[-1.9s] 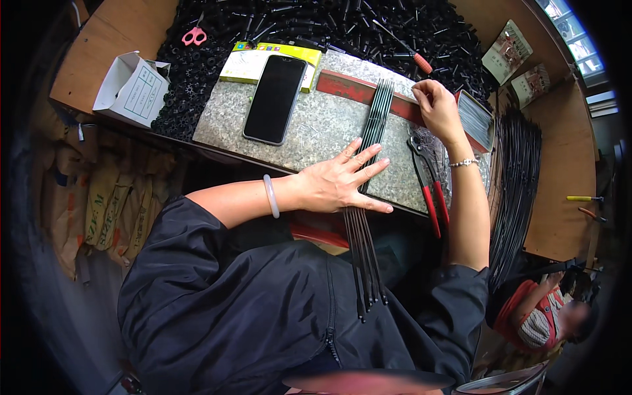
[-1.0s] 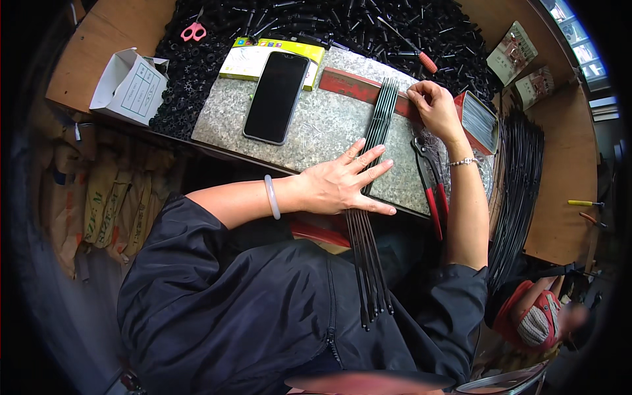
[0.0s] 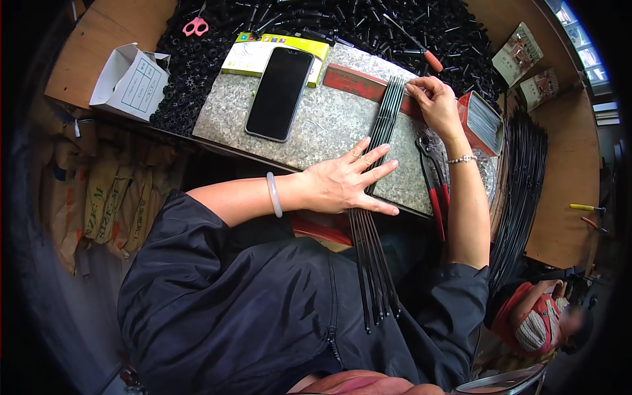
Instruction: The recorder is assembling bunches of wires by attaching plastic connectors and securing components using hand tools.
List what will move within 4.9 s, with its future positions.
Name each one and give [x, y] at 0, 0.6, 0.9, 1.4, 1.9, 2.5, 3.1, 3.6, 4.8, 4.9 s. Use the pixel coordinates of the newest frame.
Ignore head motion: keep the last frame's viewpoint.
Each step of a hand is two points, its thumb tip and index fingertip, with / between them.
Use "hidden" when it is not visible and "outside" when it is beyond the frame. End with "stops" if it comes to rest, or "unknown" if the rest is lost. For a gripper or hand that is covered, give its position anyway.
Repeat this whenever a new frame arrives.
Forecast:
left hand: [364, 195]/[403, 211] [363, 192]/[403, 210] [362, 189]/[403, 210] [366, 194]/[404, 208] [368, 196]/[404, 204] [359, 187]/[407, 191] [358, 191]/[407, 186] [353, 197]/[406, 185] [351, 203]/[406, 184] [351, 203]/[405, 184]

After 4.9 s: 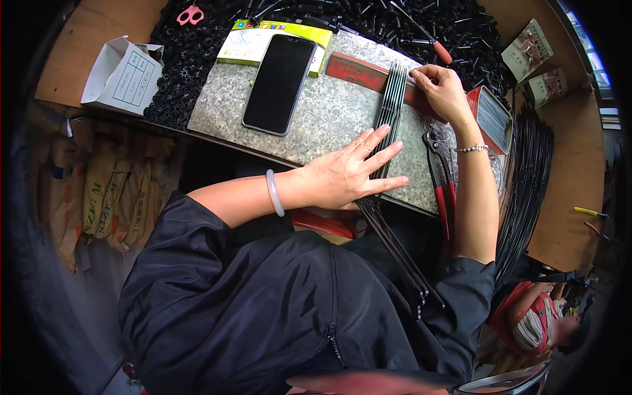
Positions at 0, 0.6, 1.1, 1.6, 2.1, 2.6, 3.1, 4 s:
left hand: [354, 199]/[412, 181] [352, 203]/[408, 178] [353, 203]/[407, 178] [350, 203]/[405, 177] [350, 201]/[404, 178] [352, 200]/[404, 178] [354, 201]/[405, 178] [370, 232]/[416, 206]
right hand: [414, 72]/[417, 75] [413, 72]/[414, 72] [413, 70]/[413, 71] [412, 71]/[413, 72] [411, 70]/[411, 71] [407, 67]/[407, 68] [410, 67]/[411, 69] [500, 182]/[504, 170]

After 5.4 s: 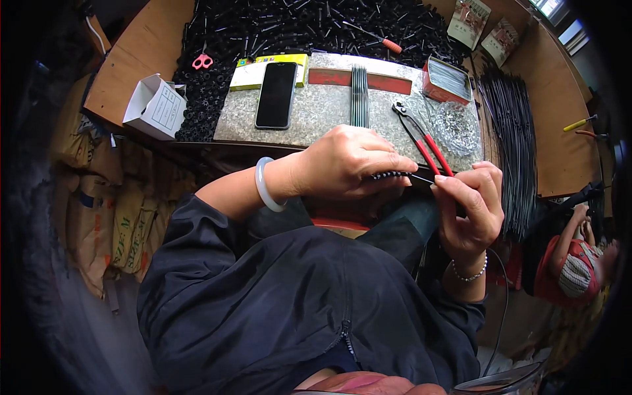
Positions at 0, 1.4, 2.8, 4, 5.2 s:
bundle of black umbrella ribs: [363, 138] [358, 135] hidden [360, 235] [361, 239]
thin silver tie wire: [359, 69] [353, 68] hidden [384, 164] [393, 169]
thin silver tie wire: hidden [381, 176] hidden [390, 172] [397, 177]
left hand: [395, 184]/[410, 168] [384, 191]/[398, 165] [373, 221]/[381, 178] [283, 45]/[286, 42] [361, 47]/[355, 42]

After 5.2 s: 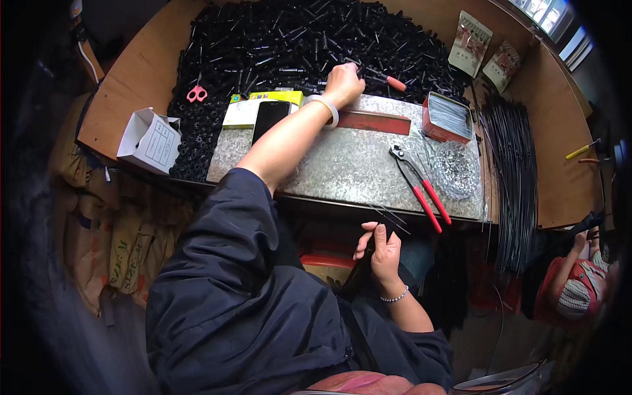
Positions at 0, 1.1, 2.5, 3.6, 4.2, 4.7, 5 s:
bundle of black umbrella ribs: [354, 284] [333, 309] stops
thin silver tie wire: [389, 213] [370, 242] stops
thin silver tie wire: [393, 221] [371, 250] [368, 246] stops
black plastic runner tube: hidden [336, 223] [347, 223] [355, 229] stops
black plastic flared top cap: hidden [314, 211] [319, 215] [310, 224] [322, 225] stops
left hand: [360, 78]/[353, 73] [333, 218]/[345, 221] [344, 225]/[357, 205] [335, 232]/[353, 223] [347, 245]/[356, 227] [347, 245]/[356, 230] [349, 243]/[353, 236]
right hand: [380, 225]/[362, 226] [355, 260]/[350, 258] [353, 257]/[342, 257] [351, 253]/[341, 247] [358, 253]/[343, 250] [359, 251]/[340, 252] [364, 250]/[339, 252]

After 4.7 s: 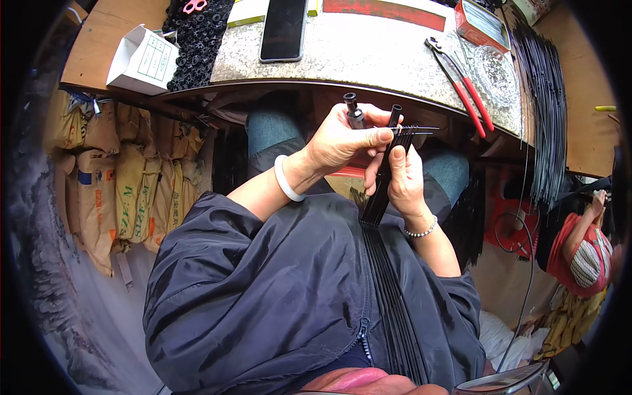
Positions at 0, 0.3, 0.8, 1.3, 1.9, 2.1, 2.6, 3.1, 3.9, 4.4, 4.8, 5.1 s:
bundle of black umbrella ribs: [370, 221] [369, 222] [369, 222] [370, 222] [369, 222] [370, 220] [371, 218] [371, 219] [372, 219] [372, 219] [394, 149] [400, 118]
black plastic flared top cap: [354, 111] [359, 112] [358, 107] [346, 75] [404, 90] [404, 90] [401, 91] [402, 92] [411, 105] [424, 141] [432, 85] [423, 53]
left hand: [387, 137]/[396, 121] [390, 135]/[392, 129] [387, 135]/[388, 130] [373, 83]/[385, 80] [406, 90]/[416, 84] [405, 89]/[417, 84] [406, 91]/[416, 82] [402, 104]/[412, 114] [403, 147]/[414, 115] [400, 177]/[416, 154] [394, 105]/[420, 105] [366, 70]/[395, 61]
right hand: [402, 146]/[375, 150] [408, 145]/[374, 151] [414, 148]/[369, 156] [408, 138]/[376, 169] [410, 137]/[377, 166] [410, 135]/[377, 165] [408, 138]/[376, 166] [409, 139]/[377, 166] [417, 144]/[381, 170] [424, 175]/[386, 181] [427, 129]/[380, 147] [417, 104]/[378, 118]

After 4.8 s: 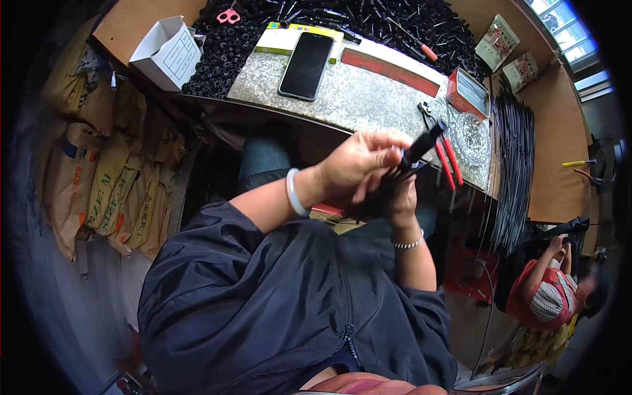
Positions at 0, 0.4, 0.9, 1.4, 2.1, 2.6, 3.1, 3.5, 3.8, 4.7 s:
bundle of black umbrella ribs: [385, 188] [392, 164] [370, 162] [368, 155] [367, 153] [368, 151] [369, 150] [371, 147] [372, 147] [367, 134]
thin silver tie wire: hidden hidden [408, 154] [399, 148] [397, 147] [395, 145] [394, 144] [392, 144] [393, 146] [380, 136]
black plastic flared top cap: [424, 142] [420, 115] [407, 122] [401, 118] [396, 113] [396, 117] [391, 117] [389, 115] [390, 118] [388, 104]
left hand: [394, 153]/[411, 156] [380, 123]/[397, 118] [391, 148]/[392, 128] [384, 144]/[388, 128] [388, 140]/[383, 120] [391, 145]/[388, 127] [387, 143]/[388, 130] [381, 141]/[385, 132] [379, 143]/[384, 133] [365, 122]/[386, 112]
right hand: [414, 175]/[372, 186] [408, 155]/[373, 161] [393, 160]/[386, 155] [389, 155]/[381, 151] [385, 154]/[384, 149] [382, 153]/[389, 147] [382, 156]/[383, 148] [381, 154]/[386, 146] [383, 155]/[379, 144] [360, 152]/[360, 137]

